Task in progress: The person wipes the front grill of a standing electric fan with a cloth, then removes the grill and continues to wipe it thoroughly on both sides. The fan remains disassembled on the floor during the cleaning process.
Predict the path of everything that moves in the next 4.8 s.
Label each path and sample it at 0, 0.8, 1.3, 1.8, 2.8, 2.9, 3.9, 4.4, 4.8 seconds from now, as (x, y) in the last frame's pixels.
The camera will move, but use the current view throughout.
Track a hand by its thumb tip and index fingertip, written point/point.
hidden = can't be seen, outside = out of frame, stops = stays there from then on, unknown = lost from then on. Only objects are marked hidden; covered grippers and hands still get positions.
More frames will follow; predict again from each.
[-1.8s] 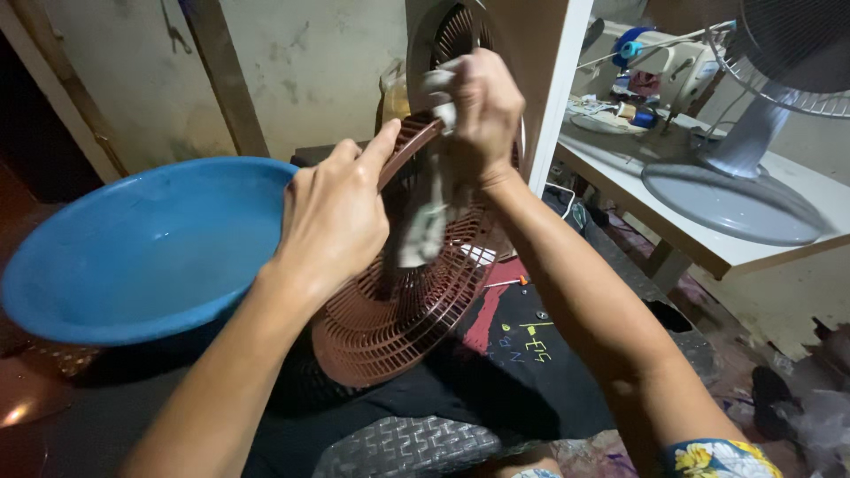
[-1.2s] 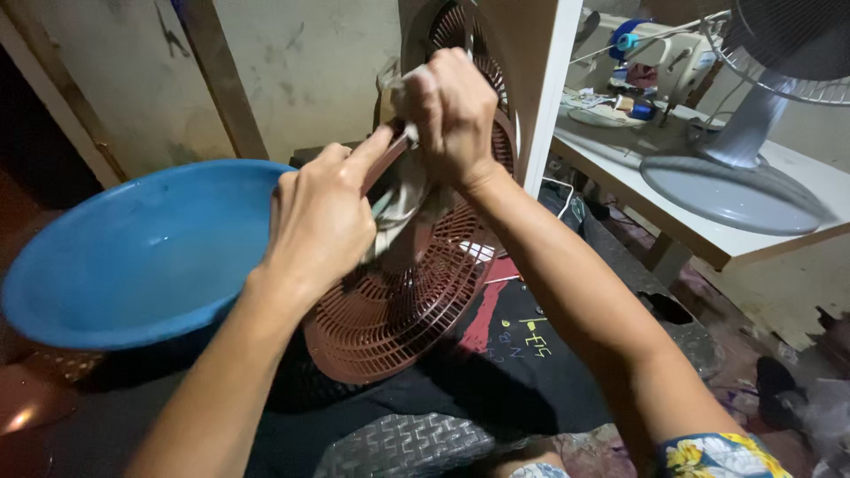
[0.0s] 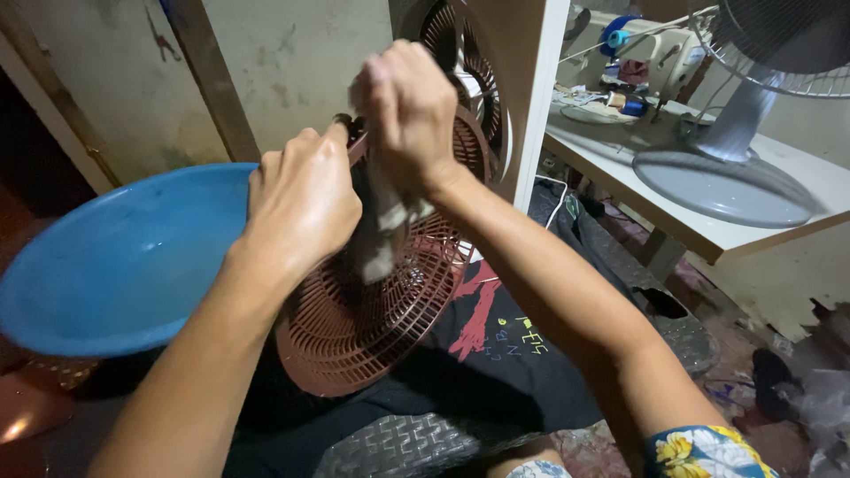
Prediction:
brown round fan grill: (379, 255) (378, 250) (373, 231) (371, 245) (391, 249) (391, 248) (367, 251) (378, 246) (408, 219)
white cleaning cloth: (384, 206) (373, 198) (430, 150) (440, 156) (430, 177) (410, 177) (405, 179) (355, 200) (470, 122)
left hand: (327, 176)/(335, 140) (326, 185)/(340, 132) (304, 210)/(283, 132) (297, 196)/(335, 118) (334, 182)/(381, 115) (338, 179)/(383, 122) (300, 180)/(344, 113) (320, 173)/(336, 151) (307, 276)/(287, 173)
right hand: (390, 76)/(389, 86) (391, 80)/(387, 95) (441, 50)/(430, 52) (466, 72)/(445, 84) (453, 63)/(440, 70) (438, 71)/(427, 77) (437, 72)/(426, 83) (355, 87)/(367, 97) (495, 53)/(485, 68)

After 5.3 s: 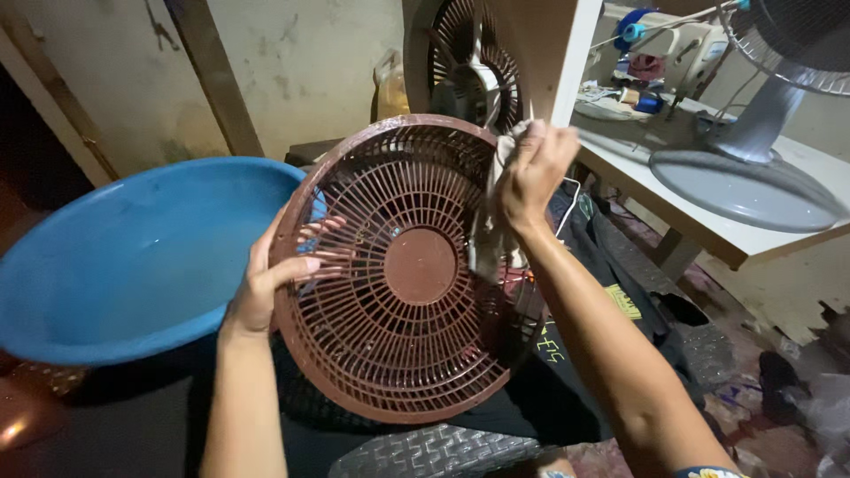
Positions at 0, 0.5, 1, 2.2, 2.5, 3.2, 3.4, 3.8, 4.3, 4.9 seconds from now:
brown round fan grill: (414, 267) (436, 305) (445, 328) (448, 346) (448, 351) (450, 348) (449, 349) (455, 348) (445, 340) (441, 331)
white cleaning cloth: (493, 206) (435, 250) (461, 303) (431, 312) (419, 302) (409, 305) (421, 313) (411, 309) (410, 304) (430, 293)
left hand: (310, 266)/(311, 195) (331, 281)/(337, 238) (344, 301)/(360, 267) (338, 307)/(362, 269) (341, 308)/(364, 277) (342, 307)/(364, 276) (340, 308)/(363, 273) (346, 304)/(368, 274) (344, 340)/(337, 308) (339, 302)/(356, 257)
right hand: (533, 124)/(521, 139) (372, 259)/(382, 225) (447, 294)/(437, 266) (443, 326)/(422, 316) (399, 334)/(378, 304) (382, 337)/(357, 309) (440, 342)/(387, 323) (382, 340)/(359, 318) (373, 321)/(357, 296) (389, 297)/(383, 267)

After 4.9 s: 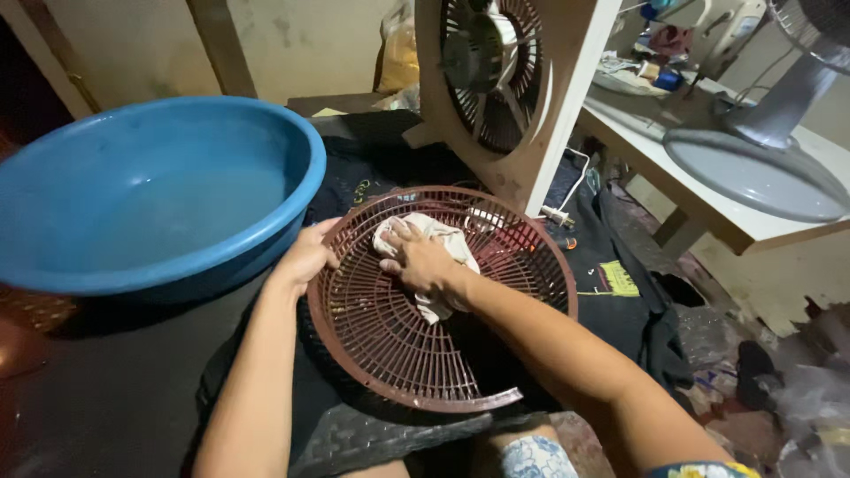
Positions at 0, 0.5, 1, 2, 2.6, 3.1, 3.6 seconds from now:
brown round fan grill: (440, 296) (445, 300) (442, 308) (448, 304) (450, 312) (447, 314) (443, 307)
white cleaning cloth: (430, 258) (434, 273) (432, 282) (409, 268) (403, 273) (413, 283) (413, 284)
left hand: (338, 261)/(356, 218) (337, 269)/(354, 218) (334, 270)/(349, 221) (335, 271)/(351, 221) (338, 273)/(356, 223) (337, 275)/(353, 226) (331, 273)/(341, 233)
right hand: (389, 260)/(383, 229) (429, 283)/(401, 263) (433, 296)/(408, 282) (390, 279)/(361, 267) (390, 288)/(360, 274) (425, 308)/(385, 295) (421, 316)/(398, 308)

